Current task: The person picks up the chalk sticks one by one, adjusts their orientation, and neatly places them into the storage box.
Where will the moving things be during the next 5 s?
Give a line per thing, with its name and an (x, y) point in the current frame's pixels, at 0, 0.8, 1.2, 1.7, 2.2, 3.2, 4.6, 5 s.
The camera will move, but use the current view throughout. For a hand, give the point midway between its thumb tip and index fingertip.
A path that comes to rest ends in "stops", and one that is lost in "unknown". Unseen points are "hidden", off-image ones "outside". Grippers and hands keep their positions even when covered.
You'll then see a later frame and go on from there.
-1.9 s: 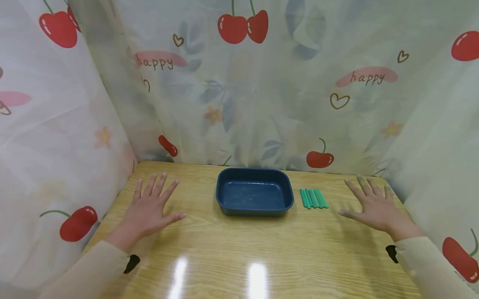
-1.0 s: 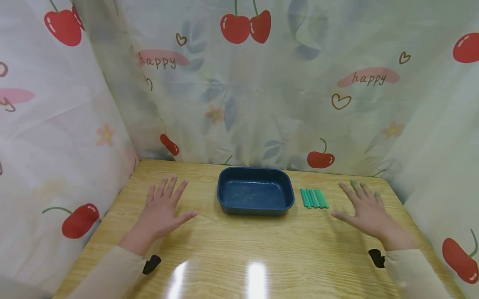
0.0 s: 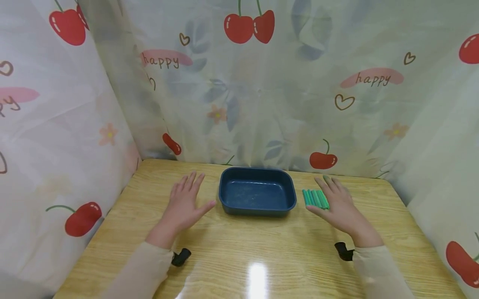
right hand: (309, 189) (293, 185) (287, 187) unknown

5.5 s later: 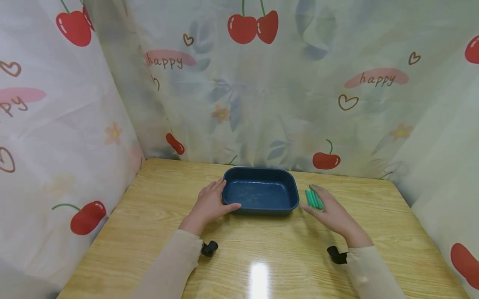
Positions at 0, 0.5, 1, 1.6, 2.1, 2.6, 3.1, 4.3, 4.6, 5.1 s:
right hand: (304, 192) (317, 190) (326, 185) (328, 182) (326, 182) (324, 186) (323, 191) (328, 197) (329, 197) (330, 194)

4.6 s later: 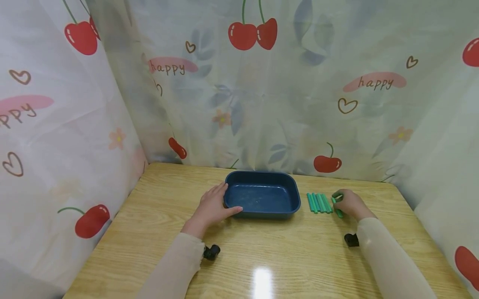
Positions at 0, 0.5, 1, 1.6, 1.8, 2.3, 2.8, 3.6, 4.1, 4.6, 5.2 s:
green chalk stick: (337, 208) (337, 205) (335, 199) (327, 191) (323, 188) (307, 182) (290, 176) (262, 175) (250, 180) (245, 186) (242, 193)
right hand: (331, 200) (331, 196) (328, 192) (322, 182) (318, 179) (303, 173) (287, 167) (262, 167) (250, 172) (245, 179) (241, 186)

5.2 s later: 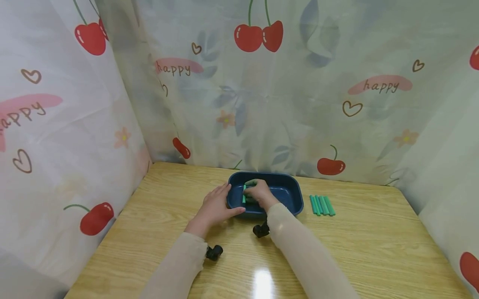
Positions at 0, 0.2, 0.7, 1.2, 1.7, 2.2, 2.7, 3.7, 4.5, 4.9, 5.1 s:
right hand: (244, 187) (244, 188) (244, 188) (245, 187) (248, 183) (252, 180) (259, 179) (280, 175) (295, 175) (307, 175) (313, 176)

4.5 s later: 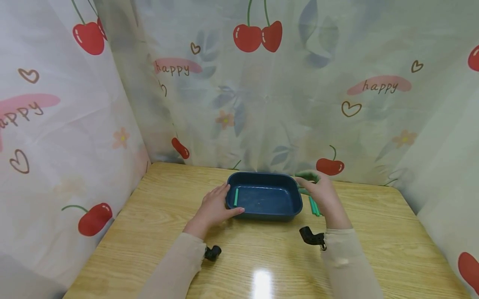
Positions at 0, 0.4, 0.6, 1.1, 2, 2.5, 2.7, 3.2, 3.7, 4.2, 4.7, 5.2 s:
green chalk stick: (329, 206) (329, 206) (329, 206) (329, 206) (329, 206) (329, 206) (329, 206) (329, 206) (332, 208) (336, 208) (337, 200) (333, 190)
right hand: (294, 175) (306, 175) (312, 176) (320, 179) (324, 191) (325, 194) (326, 195) (326, 197) (326, 200) (329, 197) (330, 191) (327, 179)

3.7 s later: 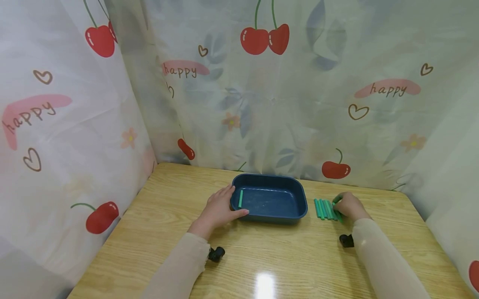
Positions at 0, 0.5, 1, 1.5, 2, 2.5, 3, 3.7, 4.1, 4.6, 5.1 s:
green chalk stick: (338, 211) (342, 211) (343, 203) (338, 193) (324, 182) (309, 176) (289, 175) (266, 182) (257, 191) (252, 198) (248, 200)
right hand: (331, 203) (335, 200) (336, 194) (332, 182) (318, 172) (305, 166) (287, 166) (265, 172) (257, 182) (252, 189) (250, 190)

